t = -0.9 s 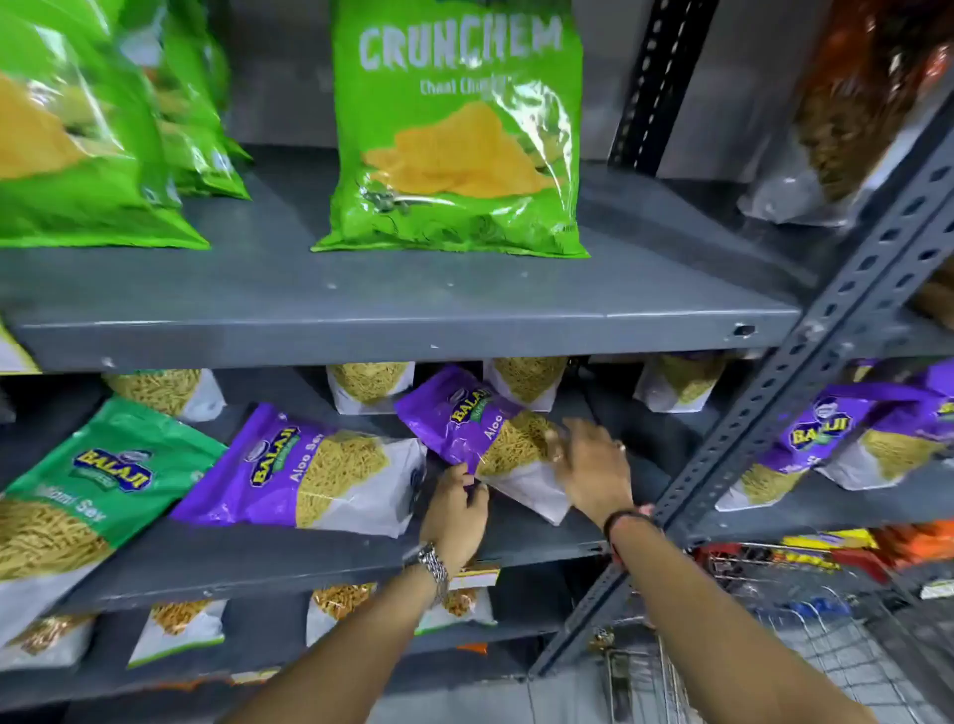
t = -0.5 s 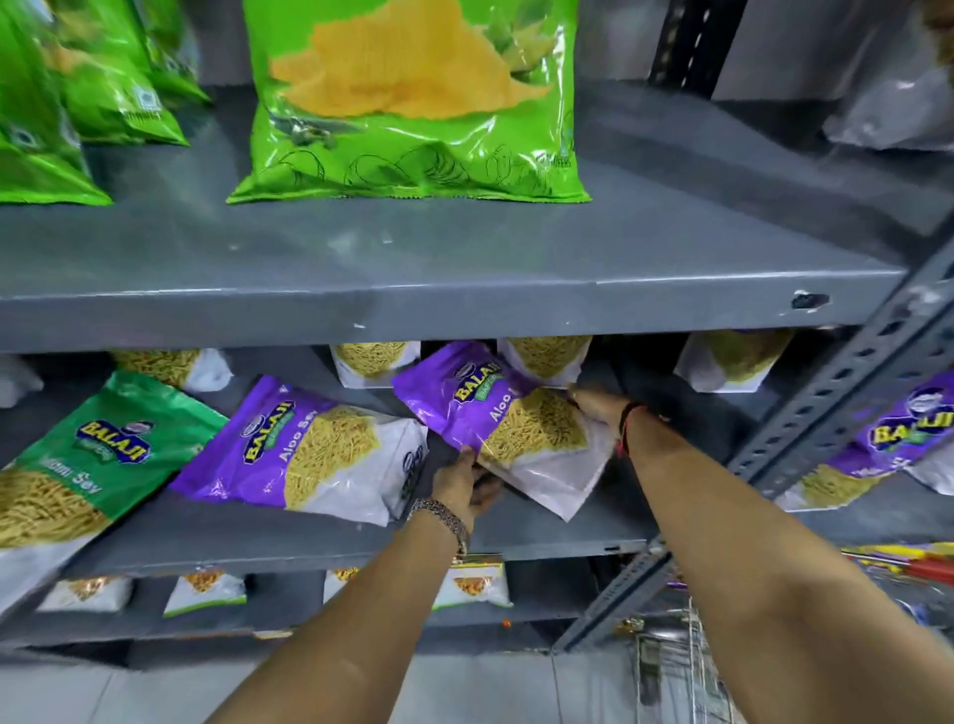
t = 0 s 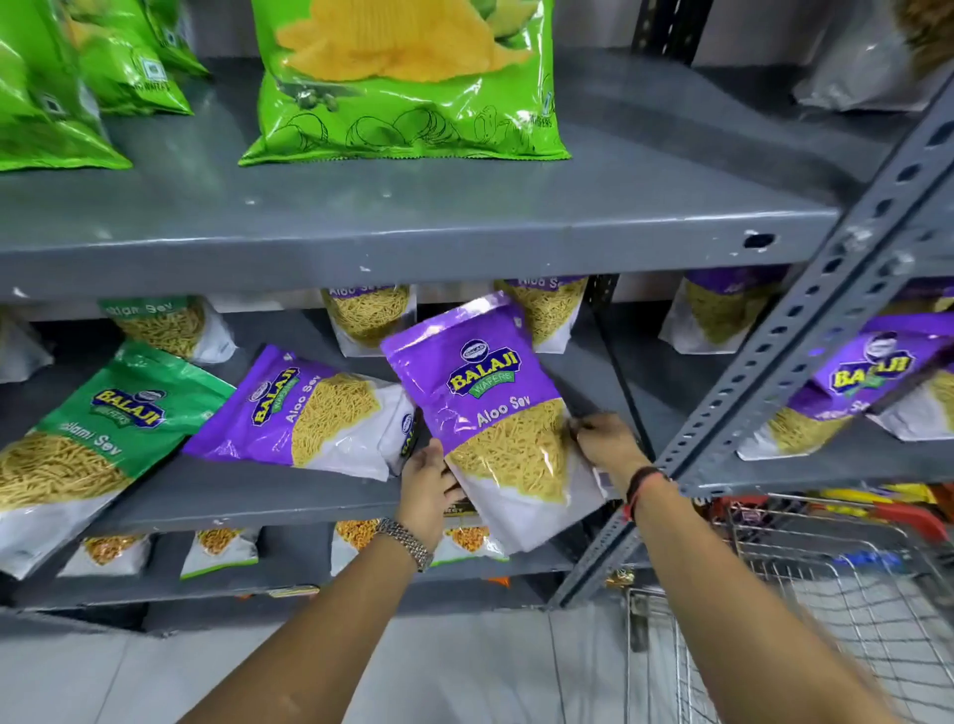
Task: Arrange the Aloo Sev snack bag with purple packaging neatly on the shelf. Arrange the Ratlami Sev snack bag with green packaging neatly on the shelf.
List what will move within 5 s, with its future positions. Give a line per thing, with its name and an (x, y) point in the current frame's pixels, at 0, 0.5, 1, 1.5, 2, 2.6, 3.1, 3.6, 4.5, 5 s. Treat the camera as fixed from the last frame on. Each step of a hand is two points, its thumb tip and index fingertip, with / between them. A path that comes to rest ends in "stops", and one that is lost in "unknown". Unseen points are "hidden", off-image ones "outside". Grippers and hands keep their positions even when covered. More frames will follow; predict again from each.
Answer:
purple Aloo Sev snack bag: (495, 421) (545, 489) (532, 403) (549, 359) stops
purple Aloo Sev snack bag: (310, 415) (310, 415) (310, 415) (310, 415) (311, 416) (319, 429) (306, 469) (340, 457) (373, 369) (373, 369)
left hand: (441, 441)/(457, 441) (453, 483)/(462, 504) (446, 393)/(456, 408) (458, 344)/(468, 347) (257, 458)/(266, 461) (266, 471)/(263, 477) (208, 475)/(191, 503) (249, 454)/(238, 478) (145, 381)/(153, 375) (31, 429)/outside
right hand: (570, 422)/(570, 440) (636, 564)/(624, 574) (599, 448)/(589, 461) (603, 416)/(595, 418) (392, 380)/(388, 375) (379, 391)/(397, 394) (382, 522)/(371, 531) (417, 511)/(406, 522) (345, 487)/(332, 479) (114, 481)/(93, 492)

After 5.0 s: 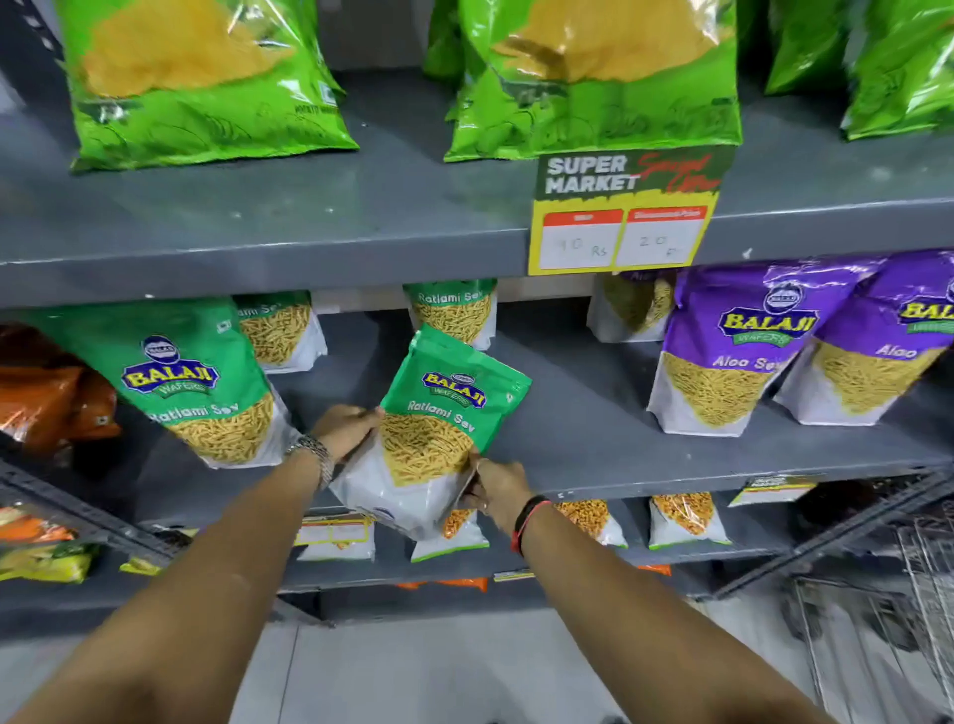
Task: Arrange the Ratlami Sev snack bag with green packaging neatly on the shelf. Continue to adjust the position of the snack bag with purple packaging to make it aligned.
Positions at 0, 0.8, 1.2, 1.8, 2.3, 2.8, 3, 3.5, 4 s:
purple Aloo Sev snack bag: (741, 348) (741, 348) (741, 348) (741, 348) (741, 348) (741, 348) (741, 348) (727, 343) (677, 340)
green Ratlami Sev snack bag: (429, 433) (587, 492) (603, 454) (511, 360) (468, 358) (458, 358) stops
left hand: (381, 411)/(369, 435) (509, 500)/(506, 525) (525, 463)/(527, 483) (465, 396)/(464, 397) (439, 400)/(429, 396) (414, 409)/(406, 401) (443, 450)/(447, 439) (682, 417)/(660, 396) (652, 421)/(653, 410)
right hand: (465, 459)/(466, 468) (661, 524)/(652, 526) (672, 489)/(664, 493) (572, 384)/(569, 382) (515, 399)/(511, 393) (523, 405)/(528, 395) (634, 441)/(641, 432) (751, 392)/(752, 396) (750, 395)/(736, 383)

